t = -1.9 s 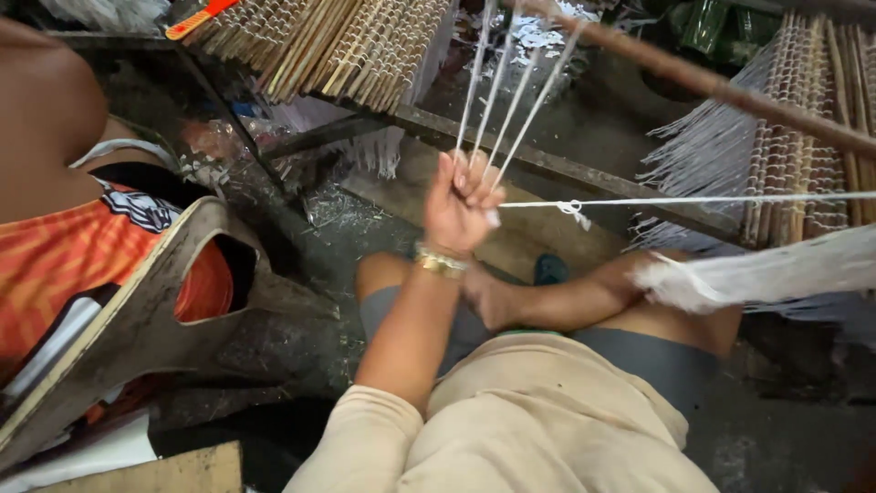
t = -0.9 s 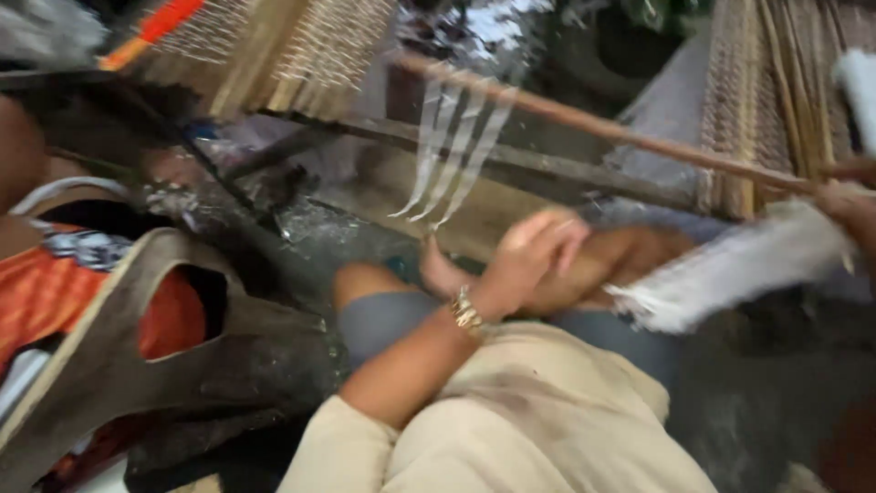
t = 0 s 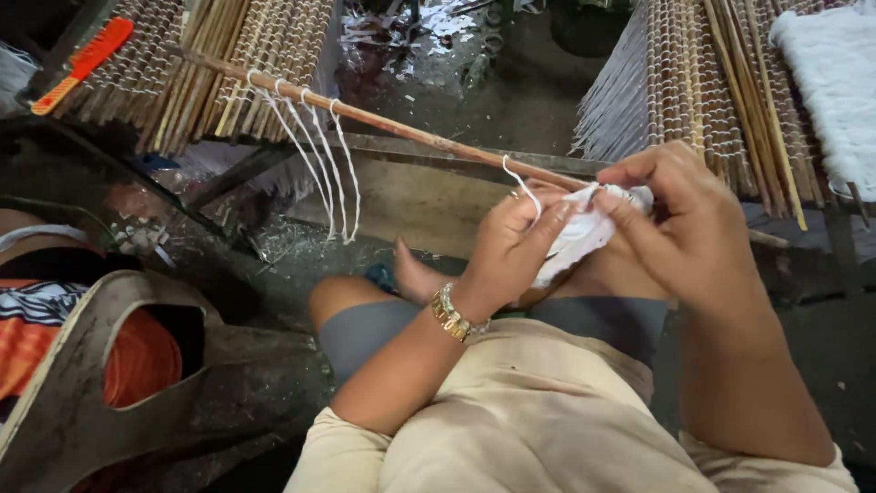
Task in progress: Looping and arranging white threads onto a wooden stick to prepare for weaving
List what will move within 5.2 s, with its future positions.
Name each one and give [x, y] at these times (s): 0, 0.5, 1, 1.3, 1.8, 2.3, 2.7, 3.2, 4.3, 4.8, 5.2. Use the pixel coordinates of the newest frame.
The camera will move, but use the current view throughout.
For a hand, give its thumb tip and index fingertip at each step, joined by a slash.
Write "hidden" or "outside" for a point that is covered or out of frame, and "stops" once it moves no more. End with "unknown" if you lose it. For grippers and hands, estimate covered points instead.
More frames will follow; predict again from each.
reddish wooden stick with thread loops: [472, 152] [466, 163] [462, 154] [473, 155] [469, 163] [460, 157] [447, 149] [475, 153] [500, 156] [436, 147] [406, 133]
bundle of white threads: [582, 230] [578, 251] [571, 245] [575, 244] [576, 250] [566, 250] [565, 250] [562, 244] [589, 227] [574, 245] [573, 243]
left hand: [567, 209]/[580, 204] [569, 213]/[572, 209] [544, 196]/[540, 163] [506, 185]/[518, 187] [522, 201]/[519, 167] [513, 194]/[520, 191] [472, 178]/[496, 198] [370, 149]/[385, 156] [572, 176]/[588, 165] [573, 213]/[581, 207] [577, 214]/[577, 208]
right hand: [609, 196]/[606, 186] [588, 194]/[607, 189] [599, 194]/[600, 185] [604, 195]/[604, 195] [594, 199]/[603, 200] [595, 202]/[603, 194] [589, 200]/[574, 175] [615, 195]/[611, 174] [622, 198]/[613, 173] [611, 197]/[612, 188] [587, 207]/[604, 193]

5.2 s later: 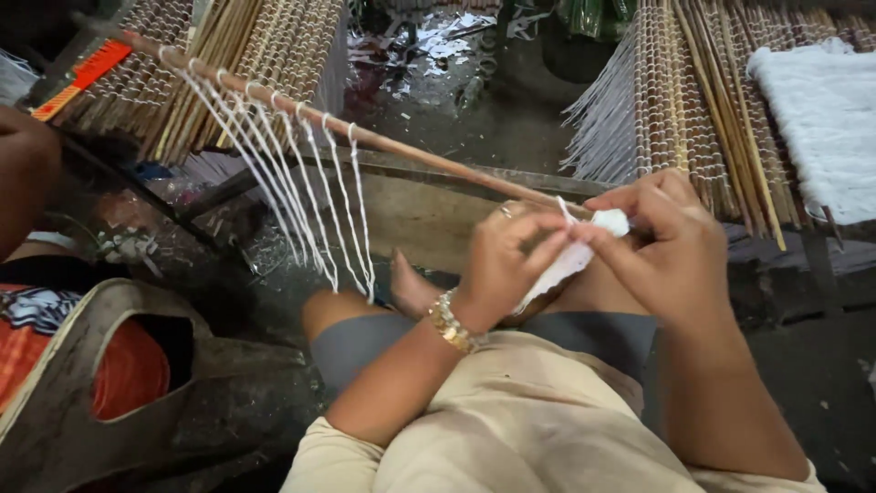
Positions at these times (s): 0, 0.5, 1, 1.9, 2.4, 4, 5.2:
reddish wooden stick with thread loops: [404, 151] [402, 150] [392, 142] [401, 145] [396, 138] [531, 84] [387, 124]
bundle of white threads: [564, 260] [561, 254] [559, 262] [576, 269] [570, 268] [655, 246] [581, 251]
left hand: [568, 232]/[568, 226] [548, 221]/[557, 222] [525, 203]/[553, 211] [488, 196]/[506, 214] [381, 163]/[395, 171] [454, 326]/[439, 307] [574, 238]/[562, 220]
right hand: [578, 225]/[593, 212] [600, 210]/[590, 214] [593, 212]/[593, 205] [601, 216]/[600, 201] [614, 216]/[613, 199] [722, 155]/[718, 149] [622, 212]/[607, 204]

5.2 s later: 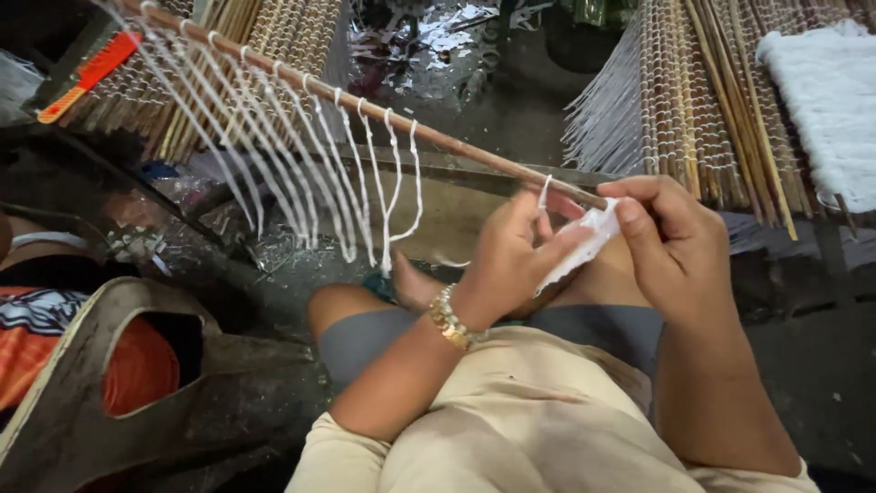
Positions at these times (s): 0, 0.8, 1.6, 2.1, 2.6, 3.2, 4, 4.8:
reddish wooden stick with thread loops: [383, 116] [371, 107] [376, 102] [378, 98] [364, 110] [352, 127] [357, 110] [476, 48]
bundle of white threads: [582, 241] [567, 244] [579, 244] [577, 259] [561, 259] [556, 263] [502, 259] [613, 215]
left hand: [574, 228]/[563, 211] [565, 208]/[572, 206] [579, 215]/[580, 208] [583, 223]/[581, 212] [566, 216]/[572, 211] [479, 185]/[492, 187] [419, 161]/[432, 175] [469, 288]/[467, 290]
right hand: [622, 201]/[607, 193] [611, 199]/[603, 187] [608, 198]/[601, 187] [596, 203]/[601, 195] [575, 216]/[602, 204] [605, 207]/[591, 185] [603, 192]/[597, 185] [698, 131]/[694, 121]

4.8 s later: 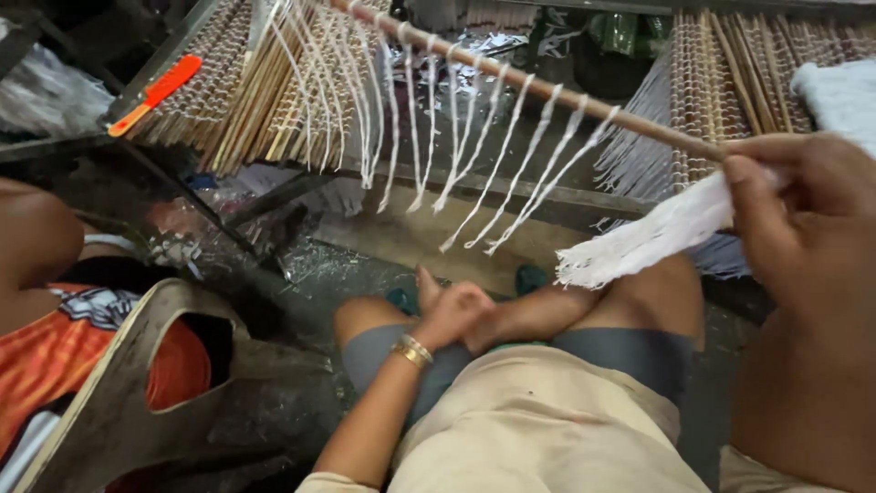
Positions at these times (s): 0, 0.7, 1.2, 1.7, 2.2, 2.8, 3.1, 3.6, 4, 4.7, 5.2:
reddish wooden stick with thread loops: [513, 77] [394, 119] [385, 120] [375, 123] [386, 116] [312, 133] [329, 129] [352, 136] [369, 138] [384, 105] [501, 85]
bundle of white threads: [657, 230] [630, 244] [622, 261] [614, 253] [606, 257] [624, 306] [633, 321] stops
left hand: [492, 306]/[490, 308] [602, 232]/[580, 206] [601, 232]/[597, 218] [577, 214]/[589, 216] [572, 215]/[583, 214] [452, 162]/[469, 157] [473, 167]/[493, 162] [598, 225]/[603, 232] [552, 212]/[565, 213] [520, 189]/[536, 214] [491, 279]/[490, 293]
right hand: [731, 160]/[727, 150] [648, 211]/[640, 202] [632, 211]/[640, 215] [650, 205]/[631, 206] [635, 214]/[632, 197] [723, 300]/[715, 284] [737, 298]/[758, 300] [620, 224]/[613, 197] [623, 216]/[632, 213] [643, 213]/[615, 190] [704, 91]/[687, 64]

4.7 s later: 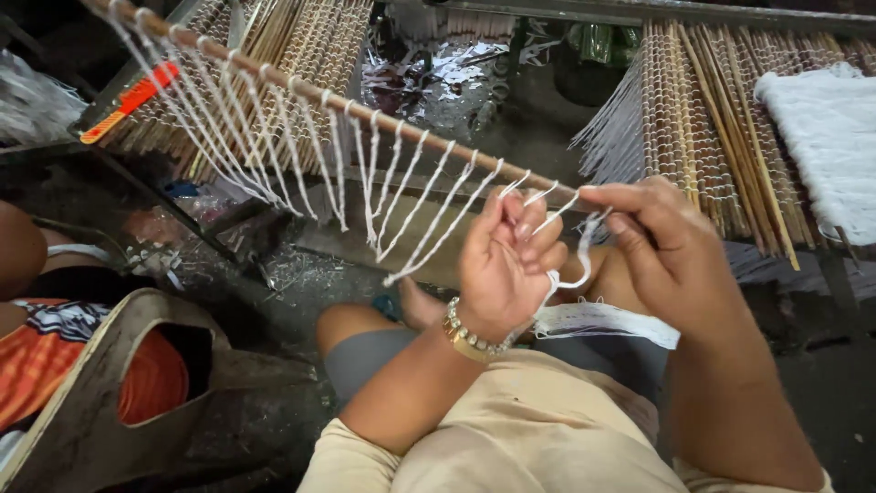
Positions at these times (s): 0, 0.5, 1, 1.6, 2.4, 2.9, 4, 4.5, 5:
reddish wooden stick with thread loops: [363, 114] [479, 94] outside outside outside [431, 66] hidden hidden hidden
bundle of white threads: [605, 323] [605, 323] [605, 323] [605, 323] [605, 323] [605, 323] [605, 323] [670, 311] [708, 232]
pale wooden stick: hidden hidden hidden hidden hidden hidden hidden [755, 142] [832, 265]
left hand: [498, 196]/[514, 221] [475, 284]/[474, 299] [495, 288]/[496, 285] [598, 233]/[595, 189] [479, 356]/[475, 352] [486, 354]/[481, 351] [457, 335]/[459, 327] [648, 375]/[666, 335] [662, 298]/[661, 247]
right hand: [615, 218]/[589, 196] [670, 101]/[654, 75] [722, 22]/[696, 1] [747, 55]/[745, 44] [683, 1]/outside [493, 142]/[487, 121] [591, 170]/[592, 155] [765, 222]/[781, 210] [798, 247]/[803, 263]

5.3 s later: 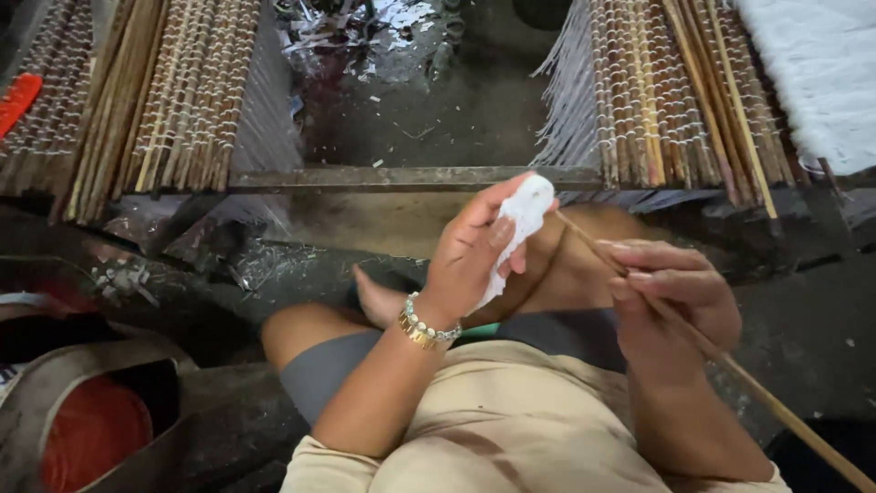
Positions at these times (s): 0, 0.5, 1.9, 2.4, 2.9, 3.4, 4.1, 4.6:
bundle of white threads: [517, 226] [516, 238] [466, 264] [471, 261] [470, 250] [469, 274] [513, 235] [501, 245]
pale wooden stick: [712, 351] [692, 352] [456, 223] [456, 215] [430, 222] [439, 219] [500, 172] [487, 178]
left hand: [510, 224]/[529, 181] [526, 242]/[527, 207] [403, 225]/[417, 195] [439, 240]/[460, 233] [466, 254]/[455, 239] [447, 247]/[452, 231] [426, 267]/[408, 249] [425, 262]/[396, 228]
right hand: [620, 284]/[643, 285] [572, 263]/[607, 280] [478, 236]/[483, 222] [499, 225]/[488, 217] [475, 228]/[477, 231] [475, 234]/[488, 233] [543, 196]/[550, 195] [527, 201]/[536, 199]

